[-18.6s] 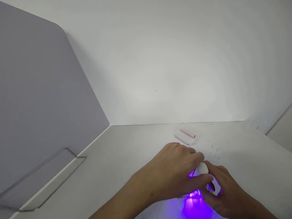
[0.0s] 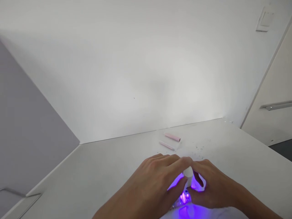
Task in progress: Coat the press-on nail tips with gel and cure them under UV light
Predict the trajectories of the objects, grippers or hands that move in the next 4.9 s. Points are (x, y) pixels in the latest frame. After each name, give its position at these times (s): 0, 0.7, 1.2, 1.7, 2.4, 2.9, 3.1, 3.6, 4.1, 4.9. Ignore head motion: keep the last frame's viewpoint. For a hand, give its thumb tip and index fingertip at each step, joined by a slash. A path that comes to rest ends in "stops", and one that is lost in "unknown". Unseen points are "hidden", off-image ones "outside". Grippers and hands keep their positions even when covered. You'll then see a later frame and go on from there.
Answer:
left hand: (182, 178)/(190, 177) (184, 177)/(186, 184) (184, 178)/(193, 179) (186, 172)/(189, 181) (181, 177)/(200, 178) (182, 179)/(196, 184) (182, 180)/(193, 187) (185, 178)/(193, 188) (189, 175)/(194, 187) (183, 183)/(194, 188)
right hand: (191, 190)/(189, 185) (192, 190)/(187, 185) (192, 191)/(187, 186) (195, 193)/(187, 187) (193, 190)/(185, 191) (190, 185)/(186, 185) (191, 187)/(191, 188) (191, 191)/(192, 189) (194, 196)/(195, 197) (191, 194)/(190, 195)

